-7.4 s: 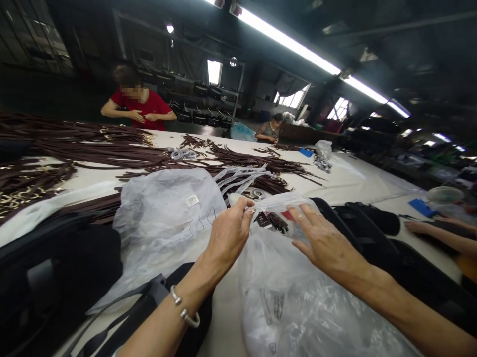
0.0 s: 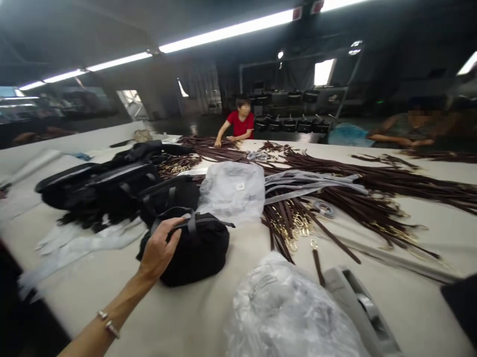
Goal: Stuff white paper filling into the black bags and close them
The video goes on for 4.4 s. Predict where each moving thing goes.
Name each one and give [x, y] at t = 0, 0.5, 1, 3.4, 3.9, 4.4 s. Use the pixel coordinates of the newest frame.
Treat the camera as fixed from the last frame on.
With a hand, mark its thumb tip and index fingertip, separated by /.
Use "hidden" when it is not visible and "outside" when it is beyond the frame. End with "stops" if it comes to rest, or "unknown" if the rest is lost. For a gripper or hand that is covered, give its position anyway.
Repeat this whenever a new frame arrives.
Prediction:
closed black bag with gray handles: [190, 248] [192, 249] [164, 277] [429, 315] stops
large clear plastic sack of packets: [287, 312] [287, 312] [287, 312] outside outside outside
left hand: [184, 228]/[186, 219] [167, 247]/[166, 236] [132, 261]/[127, 264] outside outside outside

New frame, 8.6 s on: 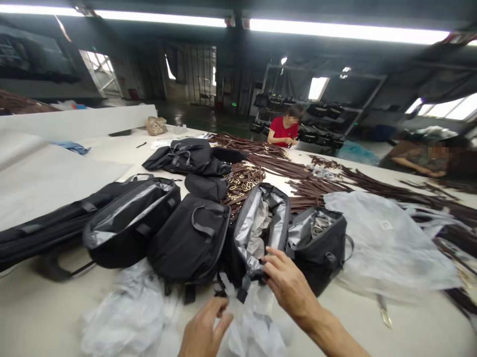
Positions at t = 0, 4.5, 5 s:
black bag with silver lining: [317, 246] [317, 246] outside
black bag with silver lining: [261, 233] [440, 356] [426, 355]
black bag with silver lining: [133, 221] [199, 219] [282, 248]
left hand: [225, 315]/[228, 308] [214, 219]/[208, 213] [312, 262]/[307, 242]
right hand: [270, 271]/[263, 273] [418, 333]/[413, 309] outside

